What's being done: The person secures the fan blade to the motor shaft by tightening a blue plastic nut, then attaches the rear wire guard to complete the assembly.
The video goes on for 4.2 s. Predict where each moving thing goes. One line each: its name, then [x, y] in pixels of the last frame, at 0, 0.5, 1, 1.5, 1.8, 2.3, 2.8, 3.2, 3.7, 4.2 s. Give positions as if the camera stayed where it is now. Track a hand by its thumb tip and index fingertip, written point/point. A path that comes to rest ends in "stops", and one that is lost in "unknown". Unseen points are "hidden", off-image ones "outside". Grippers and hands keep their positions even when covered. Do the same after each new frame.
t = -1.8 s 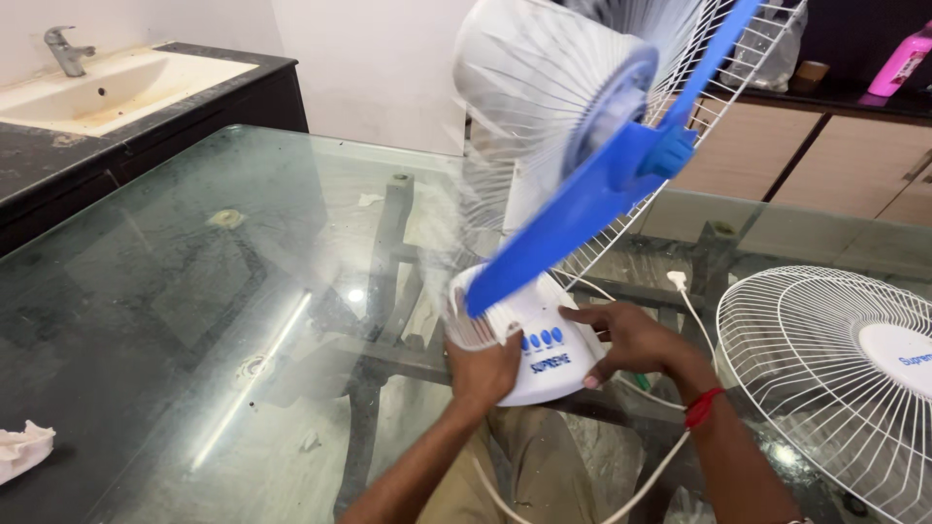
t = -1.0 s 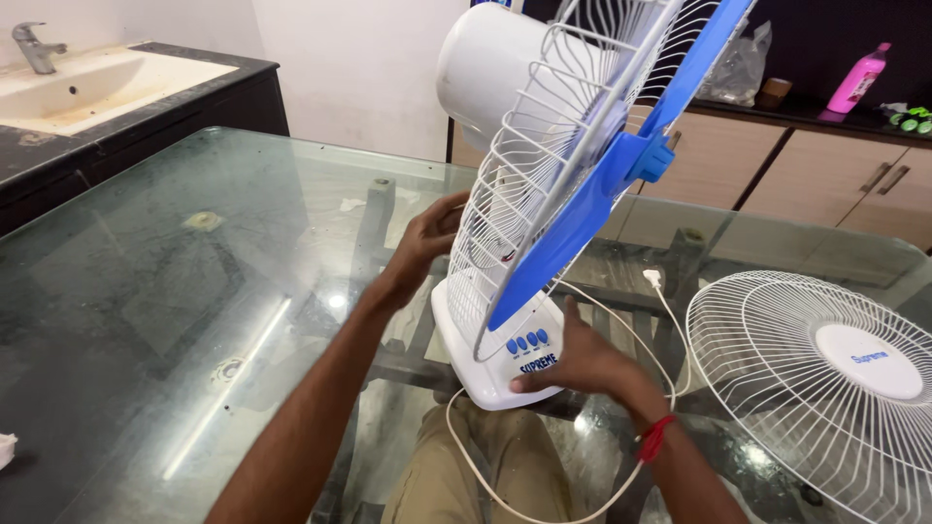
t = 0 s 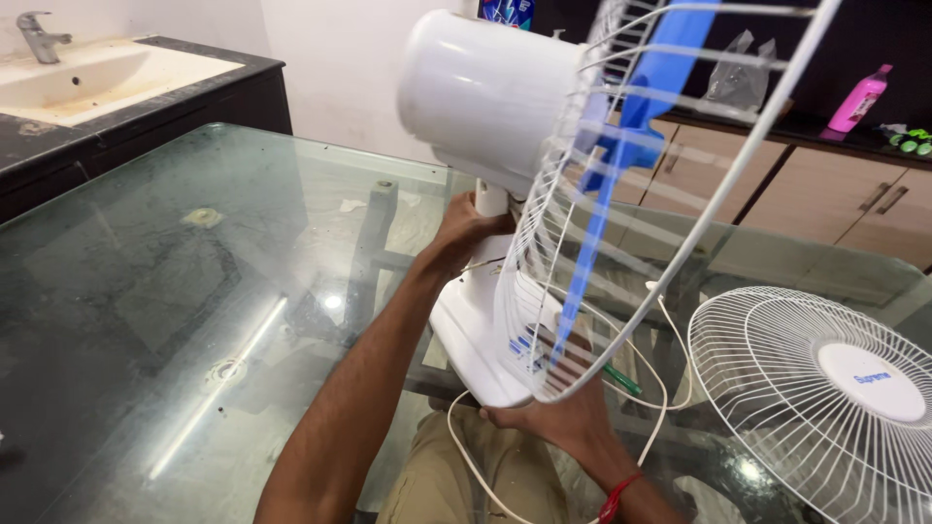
white table fan with blue blades: [546, 196] [419, 228] [423, 234] [392, 216] [401, 231] [412, 242] [415, 254] stops
left hand: [517, 227]/[512, 208] [483, 228]/[467, 218] [482, 241]/[474, 230] [481, 252]/[479, 241] [478, 257]/[479, 247] [489, 272]/[494, 263] [490, 272]/[497, 265] [502, 282]/[509, 279] [567, 298]/[564, 286] [631, 303]/[597, 263]
right hand: [490, 411]/[520, 346] [528, 414]/[551, 304] [621, 339]/[668, 259] [636, 300]/[647, 290] [660, 297]/[681, 280] [641, 289]/[662, 284] [631, 297]/[654, 293] [631, 298]/[656, 290] [626, 304]/[681, 280] [633, 304]/[709, 244]

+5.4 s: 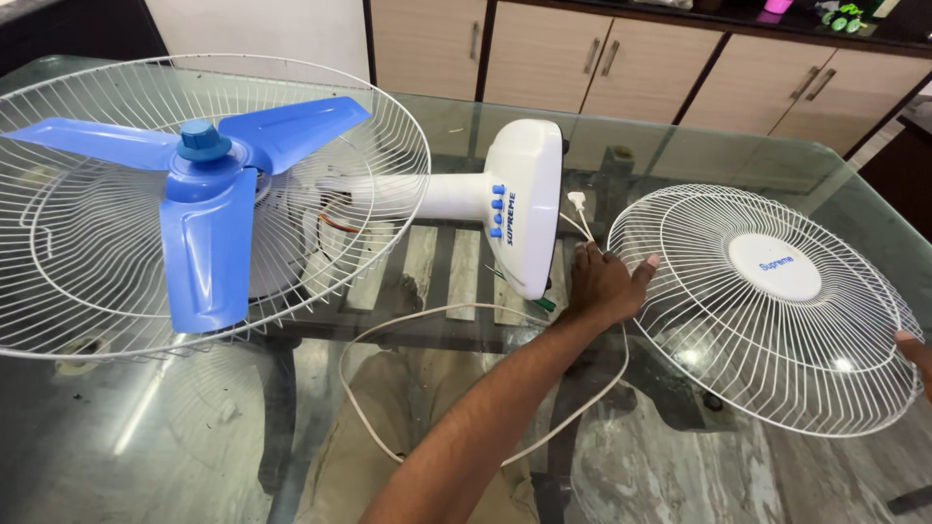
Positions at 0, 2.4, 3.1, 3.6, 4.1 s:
white wire front fan guard with logo: [769, 291] [690, 94] [193, 140] [64, 232] [109, 235]
left hand: [662, 255]/[605, 246] [540, 129]/[556, 28] [21, 179]/outside outside outside

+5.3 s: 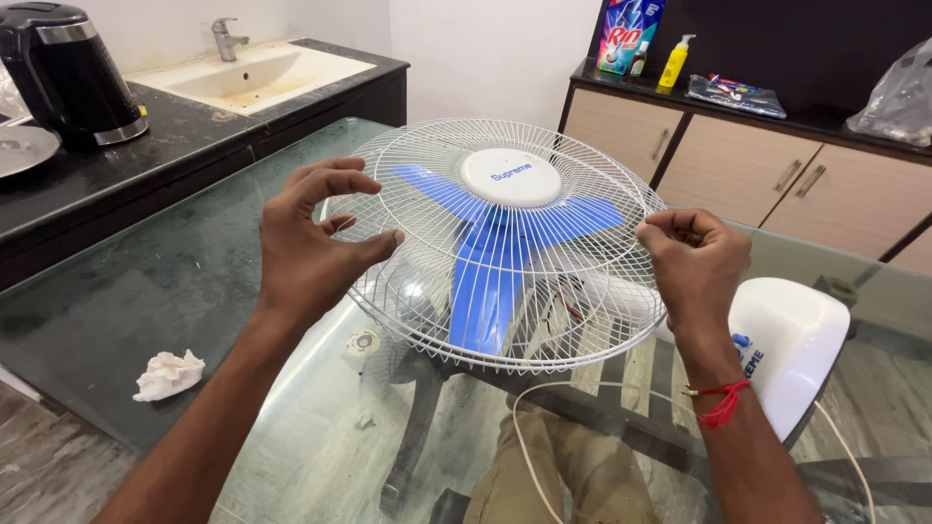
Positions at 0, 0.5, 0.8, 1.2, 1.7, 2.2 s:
white wire front fan guard with logo: [507, 213] [503, 207] [506, 208] [506, 208] [512, 206] [538, 200]
left hand: [397, 238]/[377, 195] [388, 229]/[376, 192] [436, 228]/[434, 198] [513, 274]/[499, 225] [569, 271]/[555, 259] [728, 279]/[713, 270]
right hand: [646, 225]/[649, 221] [645, 237]/[646, 225] [628, 244]/[638, 233] [556, 345]/[581, 249] [633, 320]/[646, 306] [820, 337]/[846, 365]

